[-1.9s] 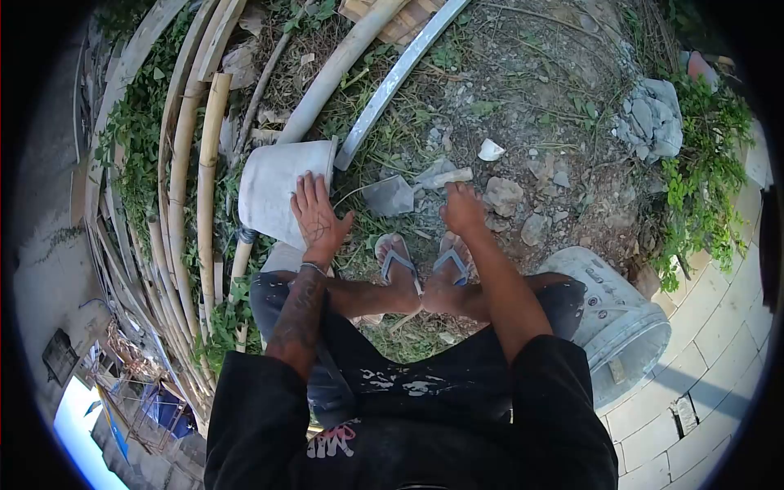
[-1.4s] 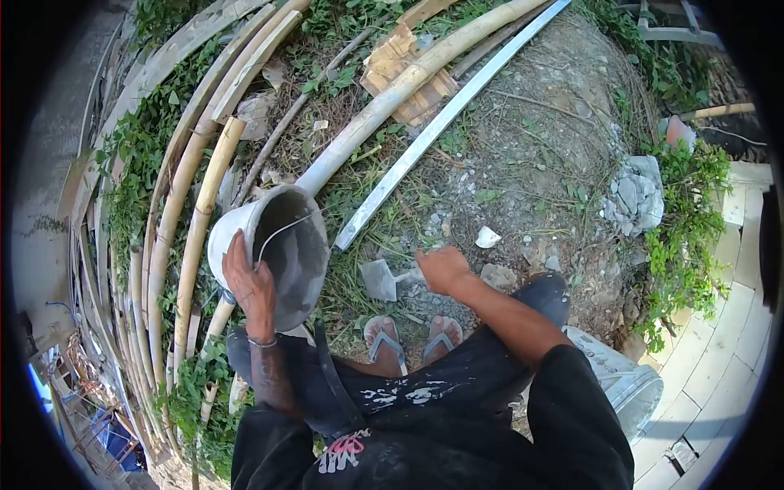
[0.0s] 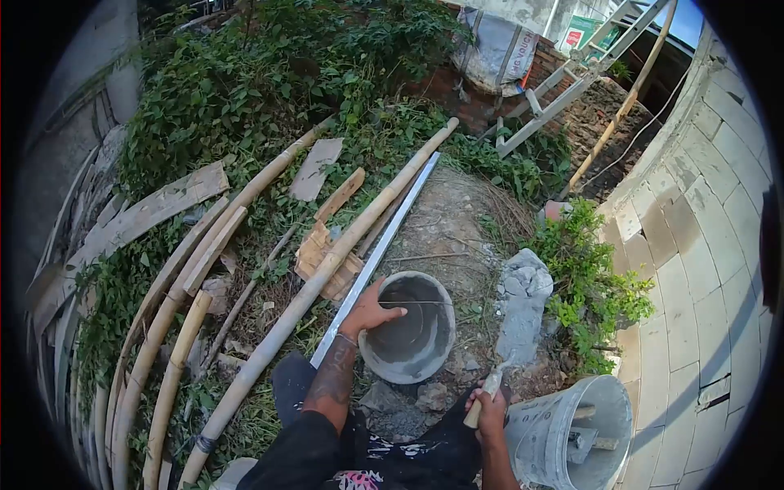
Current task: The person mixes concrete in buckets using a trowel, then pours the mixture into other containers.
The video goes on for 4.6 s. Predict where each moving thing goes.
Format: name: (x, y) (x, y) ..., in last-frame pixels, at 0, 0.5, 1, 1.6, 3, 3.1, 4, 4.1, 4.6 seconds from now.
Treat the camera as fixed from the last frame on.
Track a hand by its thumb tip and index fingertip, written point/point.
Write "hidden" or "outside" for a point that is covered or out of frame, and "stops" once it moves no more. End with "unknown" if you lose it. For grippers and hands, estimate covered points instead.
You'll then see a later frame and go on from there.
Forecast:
small white bucket with reddish bottom: (407, 327) (404, 345) (398, 344) (393, 348) (394, 348) (397, 344) (410, 338) (414, 342) (416, 326)
square trowel with wooden handle: (506, 356) (491, 358) (470, 343) (483, 335) (457, 367) (461, 369) (414, 370) (423, 373) (443, 389)
left hand: (402, 310)/(381, 279) (417, 308)/(407, 308) (400, 357)/(386, 327) (395, 359)/(373, 326) (372, 314)/(374, 319) (393, 315)/(388, 314) (386, 351)/(375, 342) (380, 319)/(382, 318) (407, 329)/(406, 319)
right hand: (477, 391)/(480, 385) (456, 401)/(460, 392) (441, 373)/(447, 372) (457, 363)/(458, 361) (430, 391)/(432, 390) (433, 391)/(437, 390) (415, 394)/(427, 389) (412, 399)/(421, 399) (430, 397)/(440, 394)

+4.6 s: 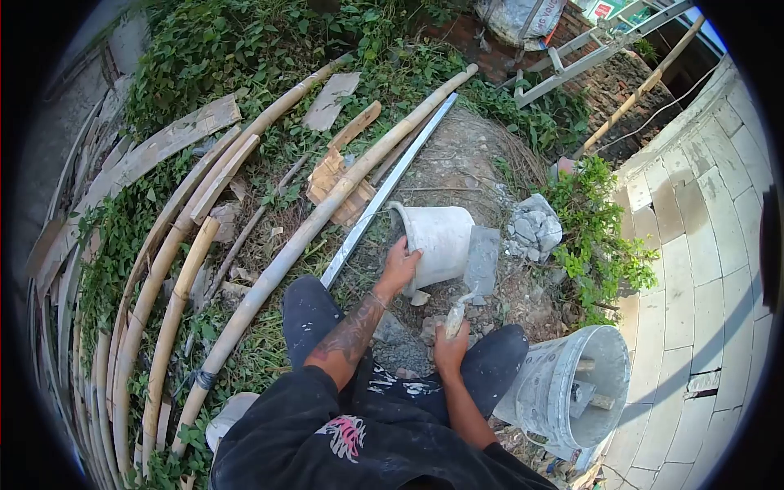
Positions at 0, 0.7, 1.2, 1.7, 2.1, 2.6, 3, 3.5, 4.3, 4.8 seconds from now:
small white bucket with reddish bottom: (432, 245) (423, 266) (436, 274) (434, 235) (417, 245) (410, 264) (423, 250) (423, 252) (415, 270) (410, 271)
square trowel with wooden handle: (473, 284) (414, 296) (450, 298) (661, 265) (525, 243) (439, 290) (479, 285) (490, 250) (615, 293) (457, 291)
left hand: (422, 248)/(422, 239) (402, 271)/(394, 264) (414, 227)/(395, 223) (427, 264)/(423, 254) (409, 289)/(400, 275) (411, 237)/(405, 236) (428, 276)/(425, 269) (433, 283)/(415, 271) (410, 268)/(406, 271) (419, 275)/(414, 273)
right hand: (442, 323)/(452, 321) (412, 344)/(425, 335) (420, 344)/(426, 341) (582, 280)/(592, 278) (479, 292)/(488, 288) (419, 335)/(429, 333) (454, 319)/(460, 319) (484, 287)/(492, 283) (512, 299)/(515, 299) (430, 332)/(431, 335)

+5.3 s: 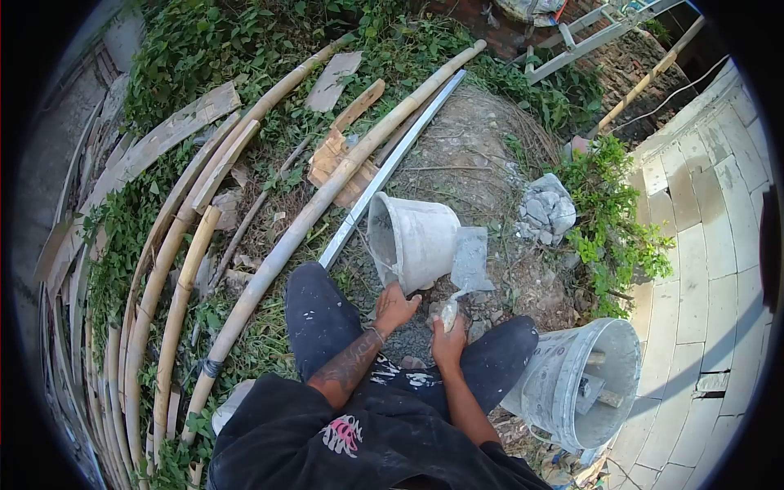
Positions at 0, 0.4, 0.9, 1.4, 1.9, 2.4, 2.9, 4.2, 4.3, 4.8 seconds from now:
small white bucket with reddish bottom: (414, 241) (410, 241) (405, 250) (411, 245) (405, 240) (402, 245) (427, 243) (423, 267) (436, 272) (419, 261)
square trowel with wooden handle: (464, 281) (463, 275) (415, 251) (447, 268) (725, 336) (448, 266) (549, 301) (493, 244) (567, 221) (542, 247)
left hand: (416, 292)/(403, 282) (399, 241)/(388, 236) (400, 258)/(392, 249) (411, 216)/(410, 219) (409, 274)/(403, 267) (414, 271)/(408, 262) (382, 226)/(388, 225) (367, 254)/(381, 258) (372, 258)/(386, 263) (364, 259)/(379, 264)
right hand: (439, 317)/(445, 319) (445, 309)/(453, 309) (420, 289)/(439, 283) (430, 318)/(446, 314) (661, 279)/(665, 274) (430, 310)/(436, 314) (501, 319)/(501, 321) (479, 316)/(491, 311) (520, 304)/(531, 301) (514, 300)/(519, 306)

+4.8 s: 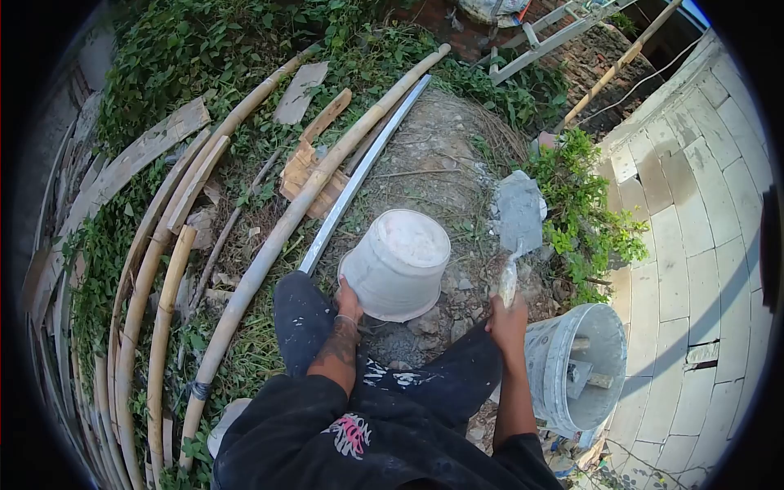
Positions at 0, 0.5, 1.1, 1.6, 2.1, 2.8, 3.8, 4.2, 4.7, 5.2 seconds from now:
small white bucket with reddish bottom: (396, 266) (393, 267) (394, 274) (388, 268) (388, 273) (404, 269) (386, 251) (411, 246) (382, 287) (387, 280)
square trowel with wooden handle: (516, 241) (475, 227) (518, 179) (490, 234) (426, 270) (519, 276) (500, 295) (497, 283) (454, 251) (438, 239)
small white bucket with gray cement interior: (227, 425) (227, 425) (227, 425) (227, 425) (227, 425) (227, 425) (227, 425) (227, 425) (227, 425) (253, 438)
left hand: (342, 269)/(356, 273) (340, 272)/(353, 276) (337, 276)/(350, 284) (334, 277)/(346, 284) (337, 275)/(348, 283) (421, 323)/(424, 319) (327, 262)/(336, 255) (405, 279)/(398, 284) (415, 331)/(409, 323) (264, 404)/(267, 406)
right hand: (493, 295)/(498, 300) (470, 293)/(486, 289) (475, 270)/(486, 264) (445, 315)/(456, 305) (447, 330)/(452, 328) (495, 322)/(493, 329) (470, 320)/(474, 315) (462, 314)/(465, 311) (431, 286)/(440, 284) (423, 287)/(435, 274)

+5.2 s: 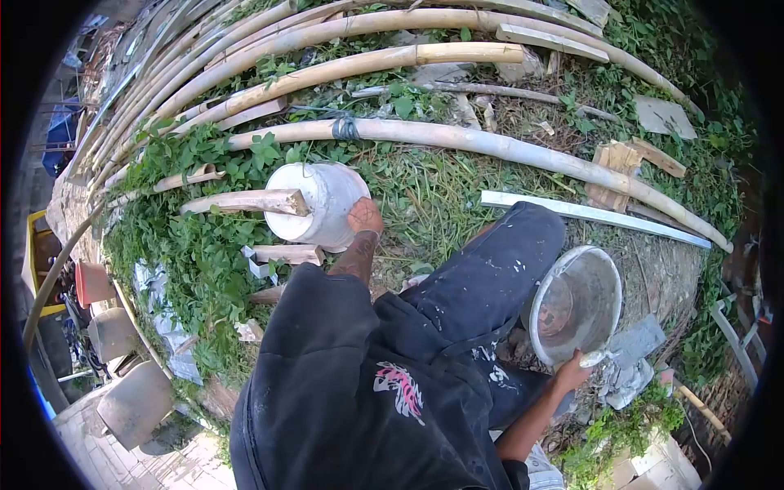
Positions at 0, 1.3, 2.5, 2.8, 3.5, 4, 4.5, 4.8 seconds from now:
small white bucket with reddish bottom: (575, 307) (568, 302) (618, 386) (627, 369) (619, 362) stops
square trowel with wooden handle: (622, 348) (623, 340) (616, 450) (624, 430) (618, 398) (637, 442) hidden (628, 337)
small white bucket with gray cement interior: (318, 206) (412, 217) (620, 283) (608, 306) (621, 313) (619, 305) (613, 305) (606, 304)
left hand: (369, 205)/(368, 209) (347, 182)/(333, 179) (578, 262)/(575, 259) (562, 293)/(556, 279) (612, 286)/(604, 279) (611, 280)/(602, 269) (603, 282)/(593, 278) (592, 290)/(580, 281)
right hand: (578, 349)/(587, 351) (578, 346)/(586, 347) (604, 424)/(602, 424) (601, 403)/(601, 407) (589, 376)/(590, 379) (620, 404)/(620, 410) (667, 451)/(664, 450) (573, 349)/(574, 353)

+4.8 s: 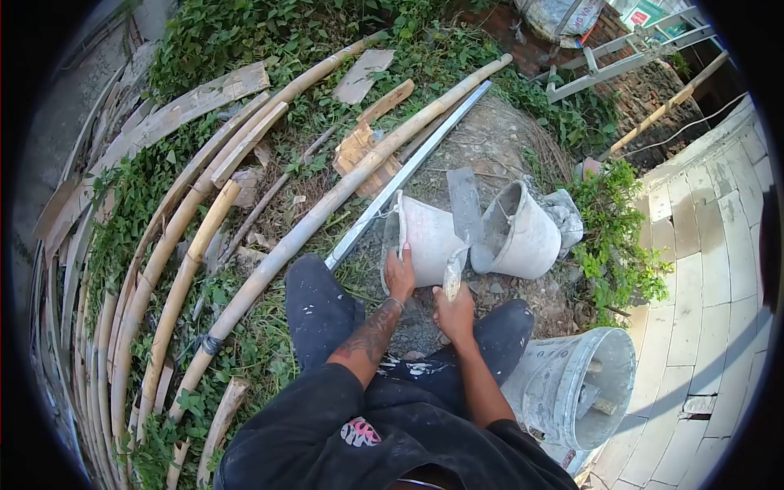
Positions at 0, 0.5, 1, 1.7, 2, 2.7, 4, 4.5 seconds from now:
square trowel with wooden handle: (462, 233) (555, 201) (437, 242) (674, 225) (420, 250) (664, 221) (426, 261) (687, 269)
small white bucket with gray cement interior: (426, 241) (423, 225) (423, 233) (428, 231) (421, 236) (431, 236) (432, 246) (438, 245)
left hand: (407, 249)/(401, 254) (418, 251)/(415, 255) (403, 307)/(390, 303) (428, 236)/(424, 238) (392, 234)/(402, 247) (429, 228)/(430, 237) (391, 233)/(409, 248) (422, 237)/(425, 242)
right hand: (438, 295)/(446, 293) (516, 258)/(527, 256) (420, 281)/(432, 279) (601, 232)/(608, 234) (423, 296)/(429, 286) (593, 245)/(604, 243) (415, 317)/(424, 319) (588, 260)/(596, 260)

